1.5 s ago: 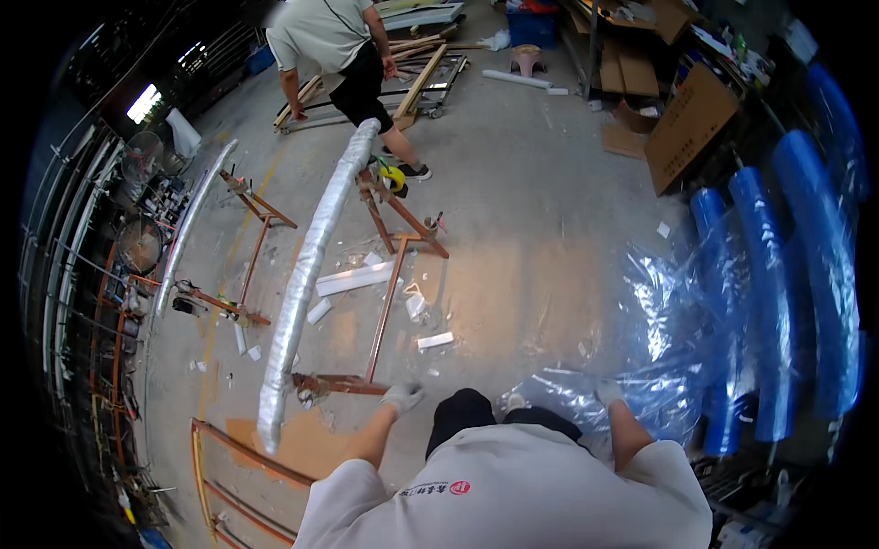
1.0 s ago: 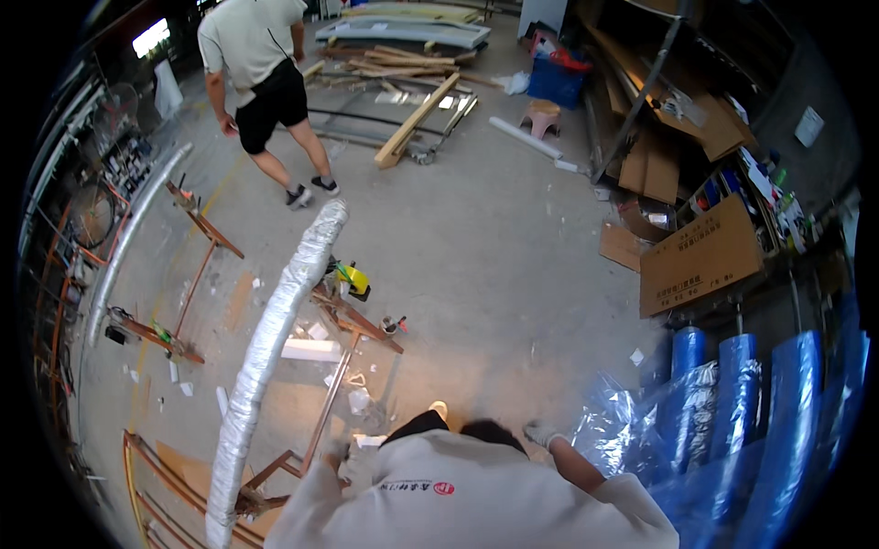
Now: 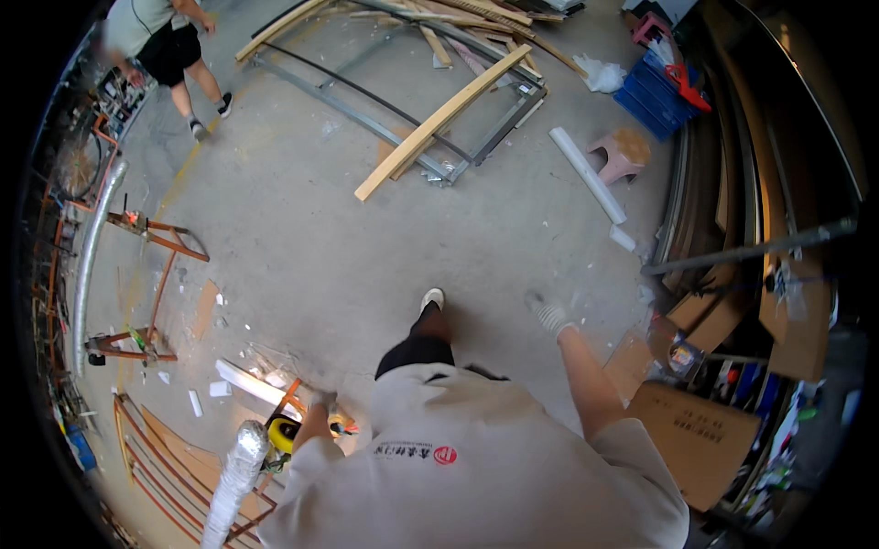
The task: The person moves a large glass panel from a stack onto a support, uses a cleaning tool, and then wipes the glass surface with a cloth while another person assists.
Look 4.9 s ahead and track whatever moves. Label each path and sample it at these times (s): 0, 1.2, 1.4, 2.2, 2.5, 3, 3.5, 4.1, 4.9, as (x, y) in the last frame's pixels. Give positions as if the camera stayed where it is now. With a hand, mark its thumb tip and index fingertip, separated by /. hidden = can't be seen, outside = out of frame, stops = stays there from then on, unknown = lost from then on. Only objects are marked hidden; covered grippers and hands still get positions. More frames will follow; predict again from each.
large dark-framed glass panel: (389, 89) (389, 89) (389, 89) (389, 89) (389, 89) (415, 93) (436, 101) (422, 83) (385, 19)
long pale wooden plank: (439, 119) (439, 119) (463, 110) (471, 77) (451, 44) (441, 14) stops
left hand: (337, 391)/(337, 399) (428, 162)/(406, 154) (435, 143)/(419, 126) (478, 93)/(471, 99) (447, 30)/(447, 39) (458, 141)/(452, 158) (459, 185)/(462, 195) (455, 180)/(455, 200) (480, 174)/(478, 206)
right hand: (529, 299)/(534, 293) (528, 130)/(526, 134) (524, 143)/(522, 147) (488, 135)/(486, 162) (477, 90)/(471, 97) (565, 92)/(558, 97) (535, 102)/(536, 107) (539, 110)/(538, 114) (562, 64)/(558, 70)

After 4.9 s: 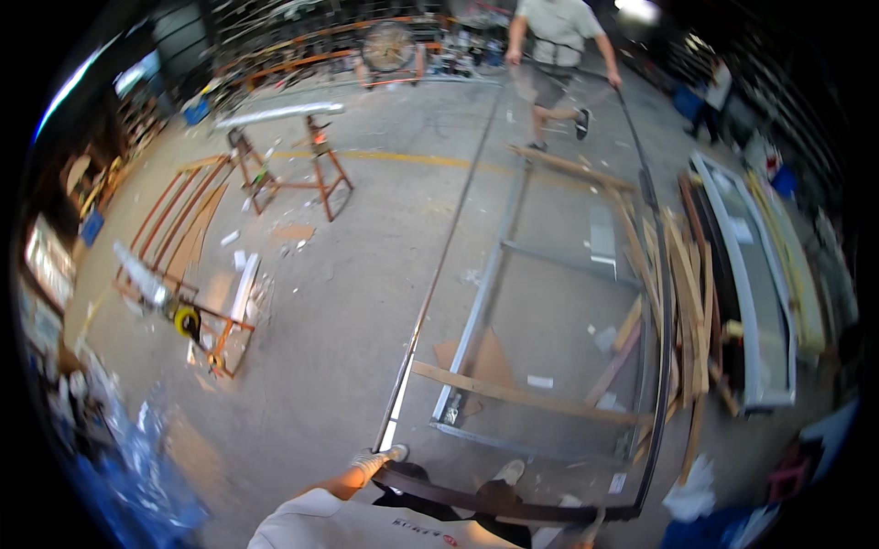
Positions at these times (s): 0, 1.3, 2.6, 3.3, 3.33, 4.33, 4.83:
large dark-framed glass panel: (549, 261) (258, 293) (181, 285) (177, 234) stops
left hand: (397, 453)/(380, 458) (160, 427)/(165, 437) (106, 334)/(107, 344) (136, 305)/(136, 299) (140, 320)/(141, 314) outside unknown
right hand: (609, 494)/(601, 492) (296, 540)/(306, 530) (138, 412)/(134, 403) (150, 454)/(157, 459) (154, 462)/(161, 467) outside outside

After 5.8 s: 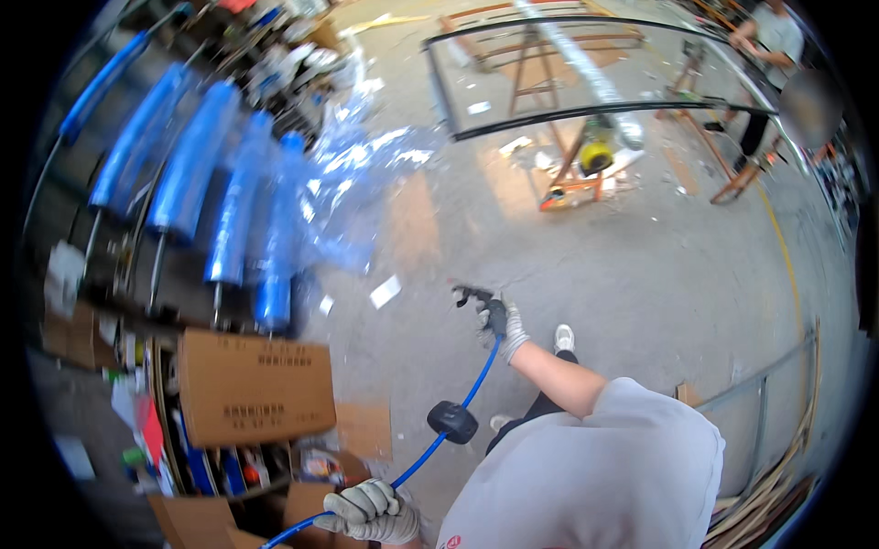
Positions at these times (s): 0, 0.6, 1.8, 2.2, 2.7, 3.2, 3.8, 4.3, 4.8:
black air blow gun with blue hose: (488, 307) (658, 186) (666, 112) (692, 107) (730, 112) (760, 108) (766, 93) (737, 78) (775, 101)
left hand: (316, 530)/(361, 531) (449, 261)/(491, 274) (534, 70)/(542, 91) (621, 17)/(624, 35) (669, 18)/(669, 32) (685, 26)/(686, 37) (749, 45)/(746, 55) (748, 54)/(749, 65) (754, 59)/(756, 71)
right hand: (499, 293)/(483, 306) (659, 170)/(644, 173) (666, 93)/(664, 104) (695, 94)/(690, 99) (739, 102)/(732, 105) (768, 102)/(760, 105) (768, 91)/(762, 94) (741, 64)/(740, 69) (773, 91)/(773, 97)

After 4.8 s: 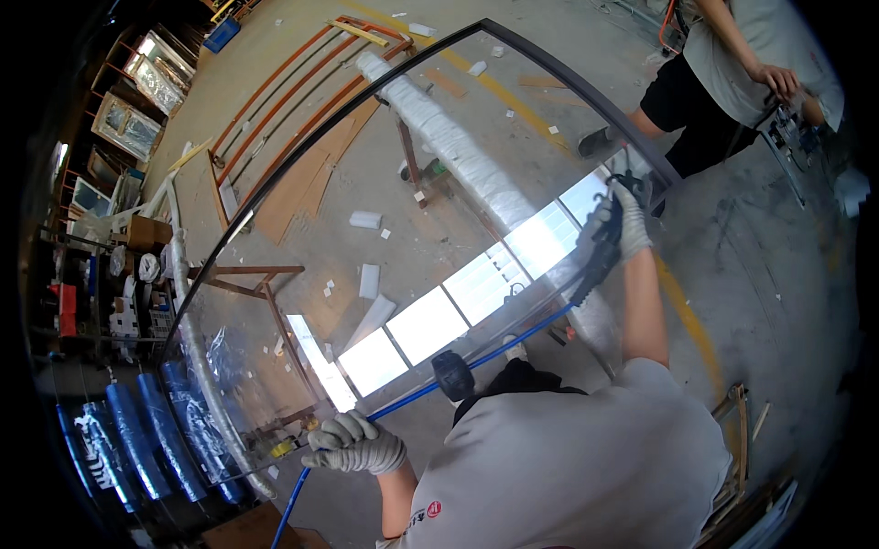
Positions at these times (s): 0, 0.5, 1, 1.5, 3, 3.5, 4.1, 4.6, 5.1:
black air blow gun with blue hose: (610, 229) (468, 383) (311, 465) (263, 466) (281, 508) outside hidden hidden hidden
left hand: (304, 456)/(342, 449) (325, 519)/(356, 511) outside outside (258, 521)/(261, 515) outside outside outside/(297, 545) (290, 538)/(291, 533)
right hand: (614, 180)/(609, 201) (451, 341)/(460, 346) (284, 446)/(293, 446) (231, 475)/(242, 478) (282, 524)/(286, 517) (348, 539)/(353, 535) (320, 535)/(327, 531) outside (334, 511)/(339, 511)

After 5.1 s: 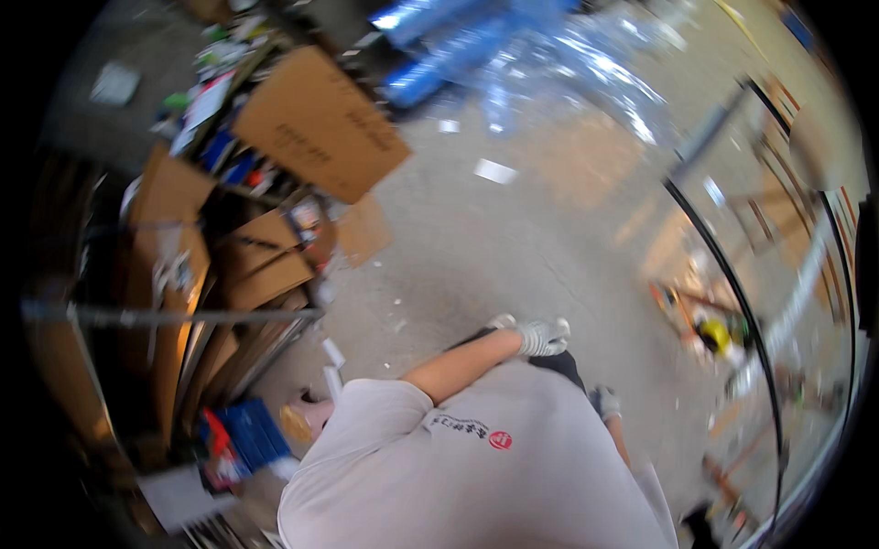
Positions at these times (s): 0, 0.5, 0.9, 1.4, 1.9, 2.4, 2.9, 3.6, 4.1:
roll of clear tape: hidden hidden hidden hidden hidden hidden (364, 129) (422, 325) (533, 434)
left hand: (557, 348)/(557, 337) (407, 390)/(413, 394) (391, 370)/(397, 373) (359, 301)/(362, 303) (281, 172)/(282, 171) (265, 79)/(275, 81) (353, 133)/(368, 120) (409, 319)/(440, 327) (519, 450)/(542, 459)
right hand: (598, 384)/(596, 388) (585, 296)/(587, 296) (469, 266)/(476, 266) (476, 236)/(487, 240) (405, 158)/(410, 164) (421, 278)/(413, 282) (370, 216)/(384, 227) (439, 349)/(442, 340) (539, 446)/(535, 445)

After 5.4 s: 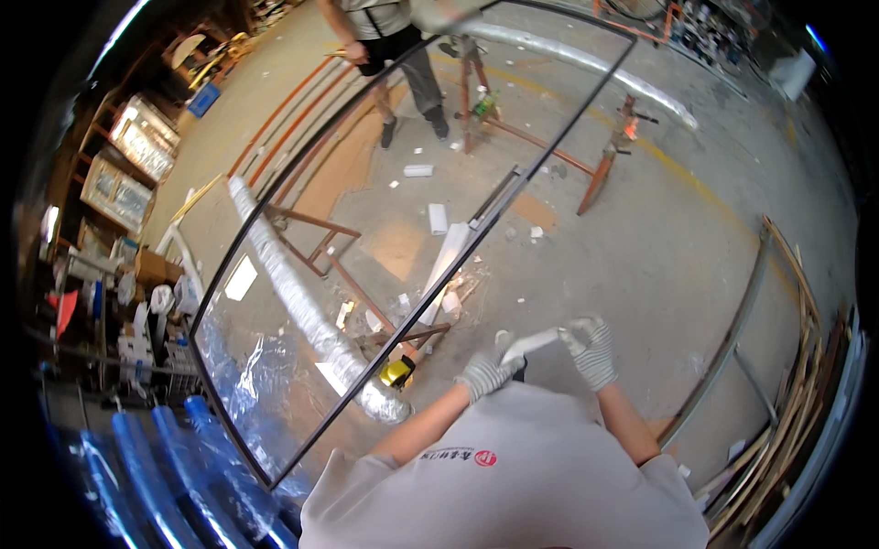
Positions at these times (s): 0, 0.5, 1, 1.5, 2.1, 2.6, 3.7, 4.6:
roll of clear tape: (510, 357) (486, 285) (492, 268) (490, 276) (499, 281) (509, 280) (400, 274) (400, 274)
strip of clear tape: (538, 339) (519, 240) (521, 222) (507, 245) (511, 250) hidden (513, 221) (513, 230)
left hand: (519, 364)/(513, 330) (497, 269)/(494, 276) (502, 251)/(500, 254) (511, 266)/(493, 247) (513, 272)/(502, 259) (521, 270)/(520, 274) (507, 229)/(491, 231) (498, 248)/(497, 249)
right hand: (564, 333)/(573, 325) (543, 212)/(547, 212) (538, 205)/(548, 179) (533, 254)/(524, 252) (527, 262)/(526, 252) (536, 259)/(548, 249) (530, 223)/(504, 206) (534, 207)/(529, 201)

